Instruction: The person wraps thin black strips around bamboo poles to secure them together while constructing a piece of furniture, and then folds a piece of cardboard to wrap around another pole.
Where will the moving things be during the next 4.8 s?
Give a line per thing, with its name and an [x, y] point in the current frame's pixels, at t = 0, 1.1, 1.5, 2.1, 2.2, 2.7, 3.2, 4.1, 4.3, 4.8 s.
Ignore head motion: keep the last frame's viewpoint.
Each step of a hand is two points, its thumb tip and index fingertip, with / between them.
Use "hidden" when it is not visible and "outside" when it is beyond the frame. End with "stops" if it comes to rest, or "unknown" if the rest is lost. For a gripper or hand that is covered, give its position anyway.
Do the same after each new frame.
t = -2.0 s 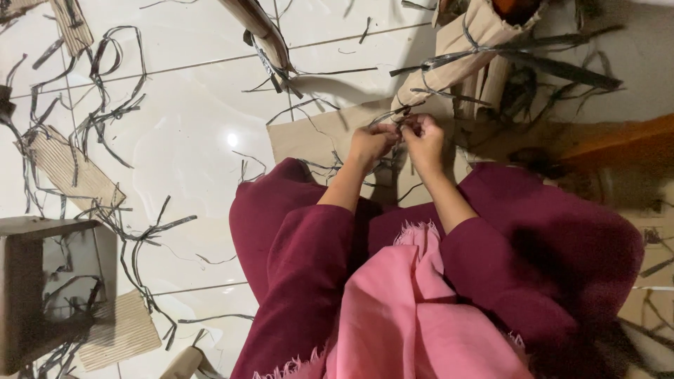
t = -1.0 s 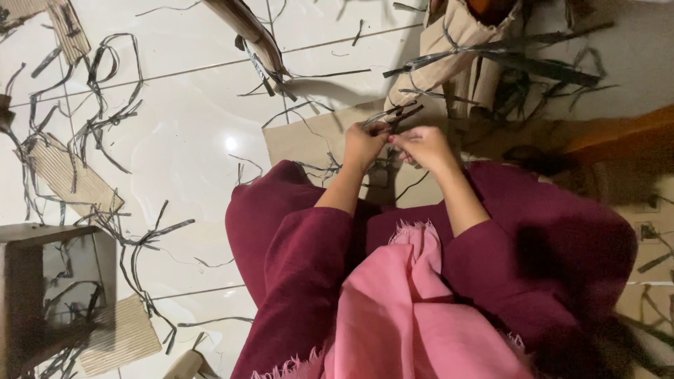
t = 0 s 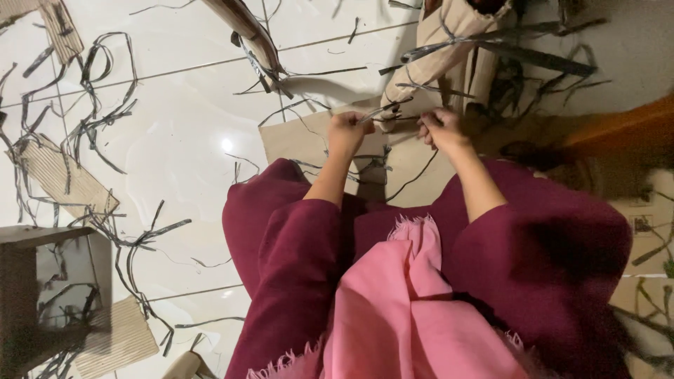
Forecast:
long black plastic strip: [428, 163] [444, 159] [438, 153] [458, 139] [457, 129] [444, 150] [447, 145] [456, 148] [458, 152] [459, 157]
left hand: [372, 123]/[372, 124] [458, 168]/[456, 149] [433, 146]/[434, 139] [445, 185]/[425, 187] [456, 184]/[448, 189] [452, 165]/[454, 155] [451, 163]/[455, 156] [456, 165]/[456, 162] stops
right hand: [423, 115]/[420, 123] [457, 176]/[458, 165] [457, 170]/[451, 163] [474, 163]/[478, 155] [471, 163]/[474, 156] [465, 168]/[464, 162] [461, 169]/[463, 165] [470, 173]/[464, 170] [468, 169]/[467, 163] [467, 171]/[465, 162]

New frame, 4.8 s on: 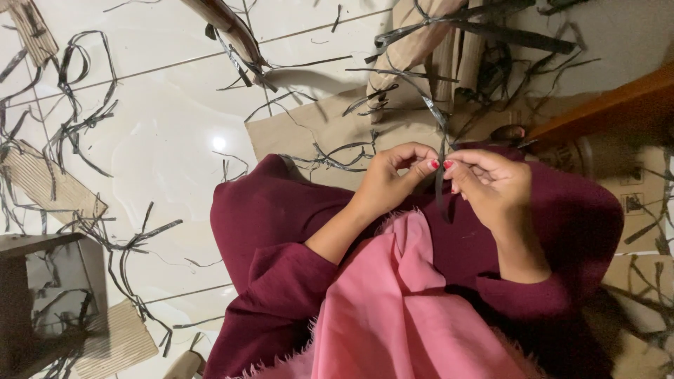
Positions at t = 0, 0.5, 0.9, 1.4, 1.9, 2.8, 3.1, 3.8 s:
left hand: [437, 160]/[439, 157] [439, 160]/[439, 156] [436, 162]/[440, 156] [431, 162]/[435, 157] [434, 157]/[436, 156] [426, 162]/[428, 137] [434, 169]/[432, 131] [421, 155]/[430, 136]
right hand: [451, 162]/[449, 154] [442, 164]/[444, 158] [446, 162]/[444, 161] [446, 168]/[442, 166] [447, 168]/[445, 163] [440, 159]/[447, 153] [447, 161]/[451, 155] [445, 164]/[446, 159]

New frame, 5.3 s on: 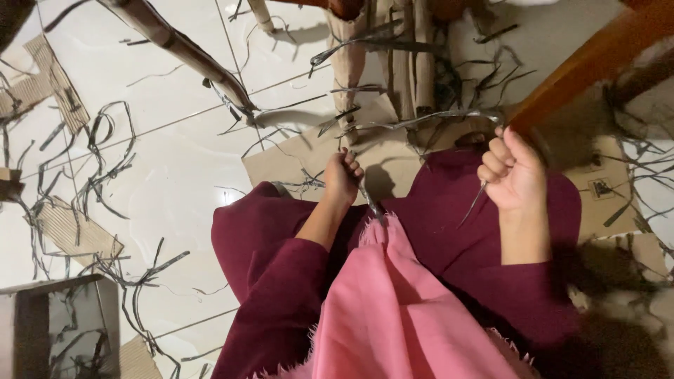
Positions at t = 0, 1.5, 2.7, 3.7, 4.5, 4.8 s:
long black plastic strip: [469, 114] [591, 180] [558, 176] [361, 98] [355, 59] [357, 29]
cardboard-wrapped wooden table: [345, 37] [345, 37] [345, 37] outside outside outside
left hand: [346, 155]/[343, 156] [577, 209]/[589, 185] [526, 206]/[544, 172] [208, 62]/[167, 49] [200, 22]/[171, 0] [208, 1]/outside
right hand: [510, 131]/[503, 133] [569, 203]/[560, 198] [570, 186]/[561, 184] [347, 84]/[361, 94] [335, 39]/[358, 53] [344, 8]/[359, 10]

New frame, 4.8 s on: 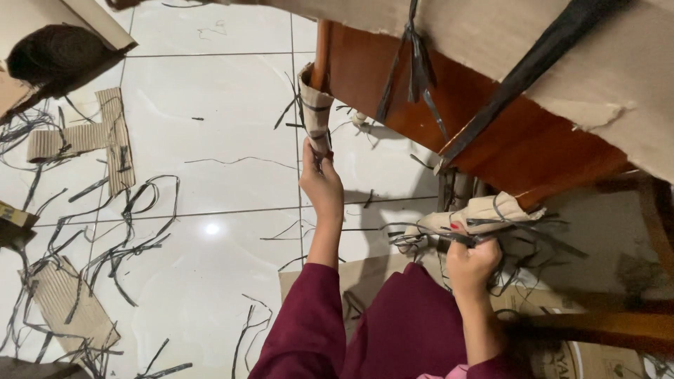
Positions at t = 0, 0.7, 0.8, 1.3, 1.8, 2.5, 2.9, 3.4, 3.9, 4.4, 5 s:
long black plastic strip: [459, 238] [461, 209] [458, 202] [476, 228] [506, 326] [509, 307] [575, 349] outside outside outside outside
rolled cardboard piece: [499, 229] [499, 229] [499, 229] [499, 229] [499, 229] [519, 259] [578, 320] outside outside outside outside
cardboard-wrapped wooden table: [474, 95] [490, 83] [485, 75] [442, 91] stops
left hand: [323, 160]/[306, 139] [339, 128]/[323, 108] [343, 124]/[322, 102] [466, 243]/[454, 215] [487, 329]/[480, 320] [488, 294]/[489, 268] [531, 314]/[552, 301] outside outside outside/[661, 346] outside
right hand: [451, 215]/[465, 222] [454, 193]/[465, 195] [447, 184]/[458, 185] [471, 225]/[491, 211] [499, 327]/[505, 326] [509, 304]/[503, 308] [574, 347]/[566, 356] outside outside outside outside

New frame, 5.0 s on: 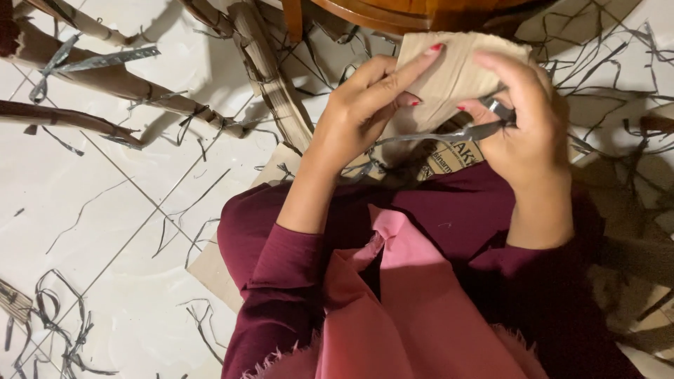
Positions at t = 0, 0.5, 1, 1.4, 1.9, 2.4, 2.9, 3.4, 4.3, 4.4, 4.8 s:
long black plastic strip: [474, 132] [464, 138] [479, 105] [492, 73] [484, 80] [484, 99] [463, 111] [507, 87] [468, 69] [473, 64] [473, 57]
rolled cardboard piece: [453, 82] [448, 66] [426, 71] [432, 62] [442, 59] [441, 52] [439, 51] [441, 52] [436, 70] [435, 71] [429, 76]
left hand: [397, 95]/[425, 58] [410, 97]/[421, 70] [407, 79]/[412, 61] [408, 48]/[409, 44] [443, 69]/[423, 59] [451, 66]/[423, 59] [449, 66]/[422, 58] [448, 66]/[421, 62] [432, 69]/[407, 66] [428, 71]/[406, 63] [425, 68]/[407, 32]
right hand: [461, 98]/[483, 60] [466, 86]/[471, 70] [485, 55]/[487, 59] [477, 41]/[508, 38] [477, 44]/[481, 41] [517, 119]/[507, 55] [496, 104]/[484, 93] [541, 89]/[529, 80] [469, 62]/[449, 65] [471, 57]/[455, 68] [467, 53]/[468, 70]

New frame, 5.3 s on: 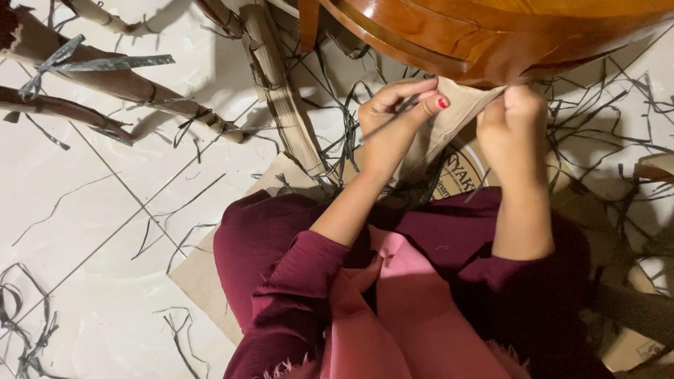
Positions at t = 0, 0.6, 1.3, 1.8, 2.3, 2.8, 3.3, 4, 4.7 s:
long black plastic strip: [405, 108] [399, 109] [434, 105] [457, 139] [439, 135] [450, 105] [444, 113] [438, 111] [434, 103]
rolled cardboard piece: [453, 116] [449, 117] [464, 101] stops
left hand: [444, 104]/[433, 83] [442, 89]/[431, 79] [415, 125]/[421, 132] [449, 129]/[461, 127] [454, 126]/[464, 127] [452, 104]/[446, 74] [451, 130]/[454, 125] [423, 97]/[430, 111] [431, 115]/[433, 96]
right hand: [503, 106]/[506, 123] [477, 111]/[461, 107] [458, 113]/[443, 112] [466, 128]/[459, 140] [459, 143]/[451, 139] [468, 120]/[451, 120] [468, 119]/[456, 128] [445, 147]/[442, 160] [471, 124]/[469, 134]

